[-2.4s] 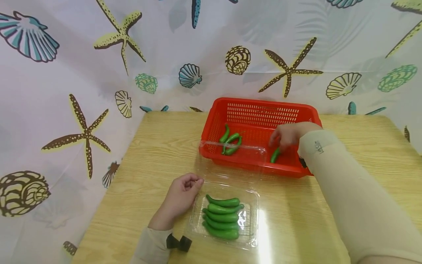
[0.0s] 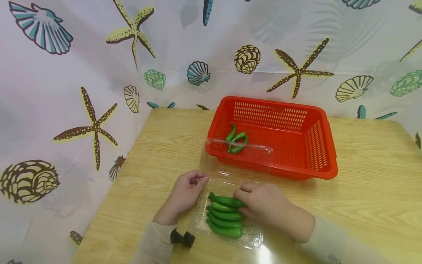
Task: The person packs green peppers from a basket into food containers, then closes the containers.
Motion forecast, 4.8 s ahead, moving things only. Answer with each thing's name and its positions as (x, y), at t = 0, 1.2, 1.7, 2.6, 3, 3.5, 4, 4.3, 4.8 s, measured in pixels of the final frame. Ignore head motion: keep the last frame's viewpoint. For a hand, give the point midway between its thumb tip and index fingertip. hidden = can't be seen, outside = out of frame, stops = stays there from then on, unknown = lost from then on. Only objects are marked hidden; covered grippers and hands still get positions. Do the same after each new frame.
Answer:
green pepper: (240, 147) (240, 147) (240, 147) (240, 147) (242, 149) (243, 142) (248, 117) (235, 150) (221, 213)
right hand: (239, 203) (247, 141) (244, 130) (243, 147) (246, 148) (250, 145) (256, 127) (245, 157) (234, 213)

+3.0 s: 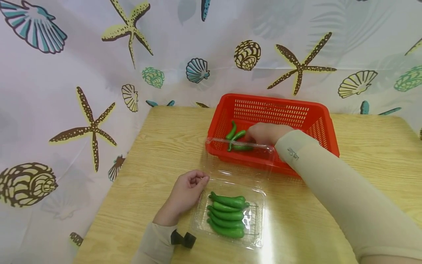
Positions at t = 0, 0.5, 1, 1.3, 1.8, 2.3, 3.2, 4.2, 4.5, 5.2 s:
green pepper: (243, 147) (244, 140) (249, 115) (235, 149) (222, 214) stops
right hand: (247, 146) (251, 143) (256, 126) (245, 157) (235, 213) (237, 211) (232, 198) (242, 135) (243, 141) (247, 142)

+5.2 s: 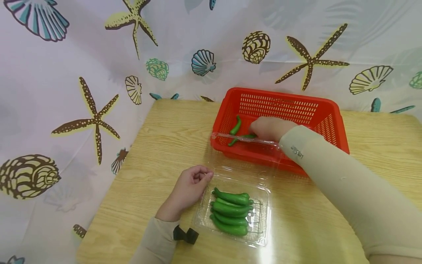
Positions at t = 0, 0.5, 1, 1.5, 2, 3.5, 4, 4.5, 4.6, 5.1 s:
green pepper: (243, 137) (250, 127) (249, 111) (236, 184) (232, 204) stops
right hand: (253, 138) (261, 130) (263, 120) (250, 184) (246, 205) (243, 163) (241, 112) (241, 127) (241, 130) (243, 136)

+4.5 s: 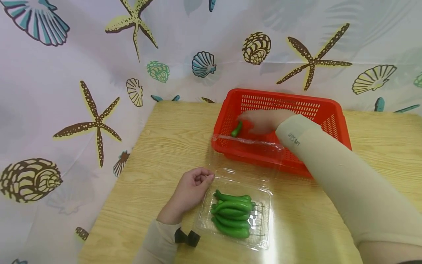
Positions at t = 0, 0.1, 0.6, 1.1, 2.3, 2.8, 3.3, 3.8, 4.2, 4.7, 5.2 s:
clear plastic clamshell container: (236, 208) (236, 208) (236, 208) (236, 208) (236, 208) (236, 208) (236, 208) (236, 208) (242, 208) (266, 220) (289, 229)
green pepper: (237, 128) (237, 129) (243, 133) (247, 126) (228, 222) (228, 224) (232, 223) (290, 251) stops
left hand: (216, 175) (216, 175) (215, 175) (215, 175) (216, 174) (216, 174) (217, 174) (217, 174) (219, 177) (238, 184) (257, 189)
right hand: (242, 128) (242, 131) (244, 138) (250, 130) (237, 218) (239, 221) (246, 213) (272, 189) (271, 186) (296, 196) (321, 203)

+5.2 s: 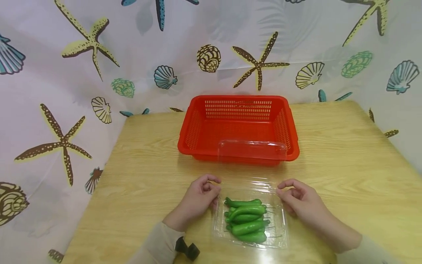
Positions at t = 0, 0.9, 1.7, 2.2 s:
left hand: (221, 183) (221, 183) (215, 231) (215, 235)
right hand: (275, 186) (287, 199) (281, 240) unknown

